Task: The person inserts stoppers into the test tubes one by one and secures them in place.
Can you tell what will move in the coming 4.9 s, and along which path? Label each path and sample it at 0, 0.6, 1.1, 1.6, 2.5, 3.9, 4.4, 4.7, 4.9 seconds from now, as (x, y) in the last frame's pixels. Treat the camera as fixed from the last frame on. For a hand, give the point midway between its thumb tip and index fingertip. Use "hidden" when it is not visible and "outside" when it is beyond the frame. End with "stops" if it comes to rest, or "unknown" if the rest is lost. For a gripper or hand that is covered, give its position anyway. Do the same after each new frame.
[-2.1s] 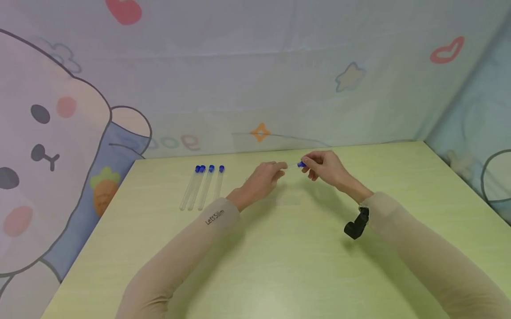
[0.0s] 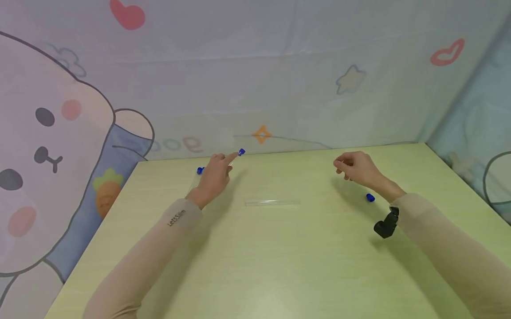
clear test tube: (227, 165) (206, 165) (189, 176) (187, 188) (188, 191) stops
blue stopper: (241, 152) (217, 151) (198, 159) (195, 167) stops
left hand: (234, 161) (213, 160) (196, 166) (192, 173) (194, 175) (250, 178) (269, 189) (274, 193) (276, 195)
right hand: (328, 164) (338, 170) (353, 189) (359, 196) stops

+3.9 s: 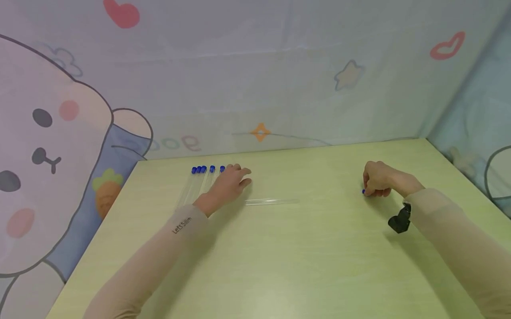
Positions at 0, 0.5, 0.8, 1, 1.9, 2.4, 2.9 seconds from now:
clear test tube: (271, 202) (271, 202) (271, 202) (273, 200) (272, 183) (272, 179) (273, 178)
blue stopper: (363, 191) (364, 191) (364, 191) (364, 191) (351, 176) (326, 163) (310, 167)
left hand: (249, 176) (268, 186) (273, 191) (275, 192) (269, 184) (268, 181) (270, 179)
right hand: (357, 191) (357, 191) (357, 191) (357, 191) (345, 177) (321, 165) (306, 168)

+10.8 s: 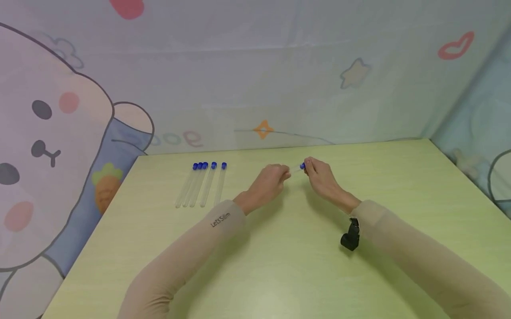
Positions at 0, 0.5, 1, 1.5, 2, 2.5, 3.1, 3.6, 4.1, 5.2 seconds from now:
clear test tube: (280, 175) (281, 175) (282, 173) (282, 174) (283, 174) (283, 174) (271, 171) (243, 166) (217, 163) (180, 176)
blue stopper: (303, 166) (303, 163) (302, 160) (304, 162) (304, 163) (305, 162) (290, 158) (259, 150) (231, 148) (190, 157)
left hand: (285, 176) (286, 173) (286, 172) (289, 167) (290, 169) (288, 169) (275, 166) (249, 161) (224, 160) (187, 167)
right hand: (300, 166) (300, 163) (301, 161) (303, 163) (303, 163) (303, 162) (318, 155) (333, 155) (340, 154) (341, 155)

